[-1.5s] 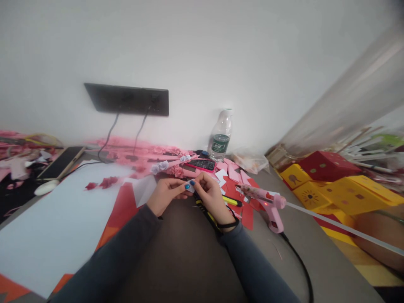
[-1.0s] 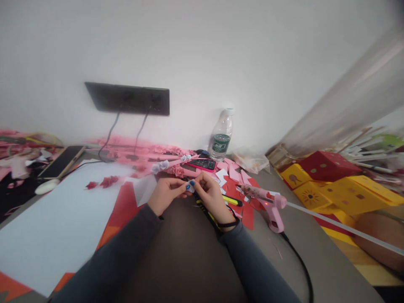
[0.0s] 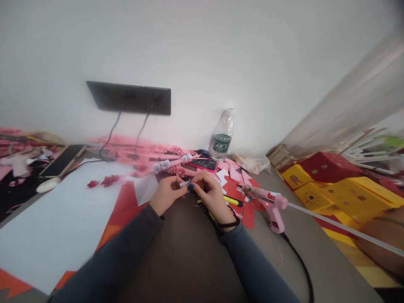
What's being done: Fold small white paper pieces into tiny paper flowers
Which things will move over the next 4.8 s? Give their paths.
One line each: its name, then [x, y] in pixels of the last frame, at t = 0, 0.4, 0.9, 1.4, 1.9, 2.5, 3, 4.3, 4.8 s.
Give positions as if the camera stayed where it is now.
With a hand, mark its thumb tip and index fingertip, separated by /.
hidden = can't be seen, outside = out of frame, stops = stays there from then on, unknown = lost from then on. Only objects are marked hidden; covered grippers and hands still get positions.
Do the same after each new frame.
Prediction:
left hand: [192, 188]/[185, 189] [190, 189]/[189, 189] [197, 187]/[196, 188] [197, 187]/[198, 186] [193, 186]/[194, 184] [193, 184]/[192, 182] [192, 181]/[189, 178] [190, 181]/[188, 181] [185, 175]/[186, 176]

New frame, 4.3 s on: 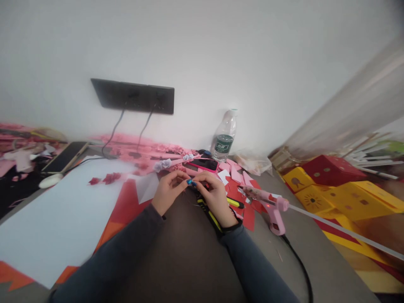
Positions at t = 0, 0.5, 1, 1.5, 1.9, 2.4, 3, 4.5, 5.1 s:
left hand: [192, 181]/[189, 180] [187, 174]/[187, 176] [188, 176]/[185, 176] [191, 183]/[192, 179] [190, 181]/[194, 179] [191, 184]/[193, 182] [189, 183]/[193, 184] stops

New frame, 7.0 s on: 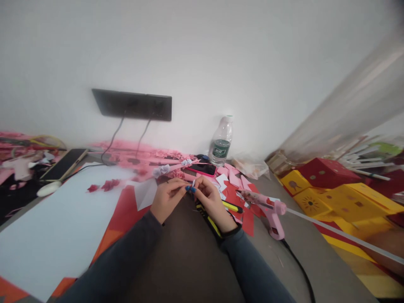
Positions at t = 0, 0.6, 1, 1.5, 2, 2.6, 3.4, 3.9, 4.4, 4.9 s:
left hand: [187, 186]/[192, 189] [189, 186]/[191, 189] [189, 188]/[190, 190] [188, 190]/[190, 190] [187, 192]/[188, 185] [188, 191]/[184, 185] [186, 187]/[191, 187] [186, 190]/[187, 183] [184, 188]/[193, 186] [183, 189]/[189, 185]

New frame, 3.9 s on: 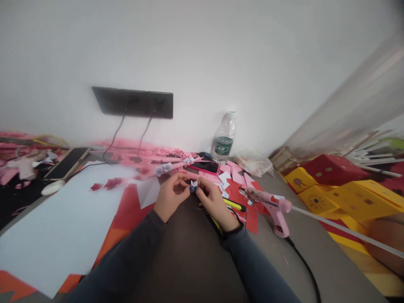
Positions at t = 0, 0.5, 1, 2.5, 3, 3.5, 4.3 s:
left hand: [189, 188]/[190, 181] [186, 186]/[196, 184] [186, 187]/[192, 183] [189, 187]/[192, 187] [191, 188]/[184, 183] [190, 187]/[180, 186] [189, 186]/[186, 182]
right hand: [196, 189]/[199, 193] [194, 189]/[196, 190] [194, 188]/[194, 184] [193, 188]/[195, 189] [192, 189]/[196, 190] [191, 188]/[192, 186] [192, 187]/[194, 185]

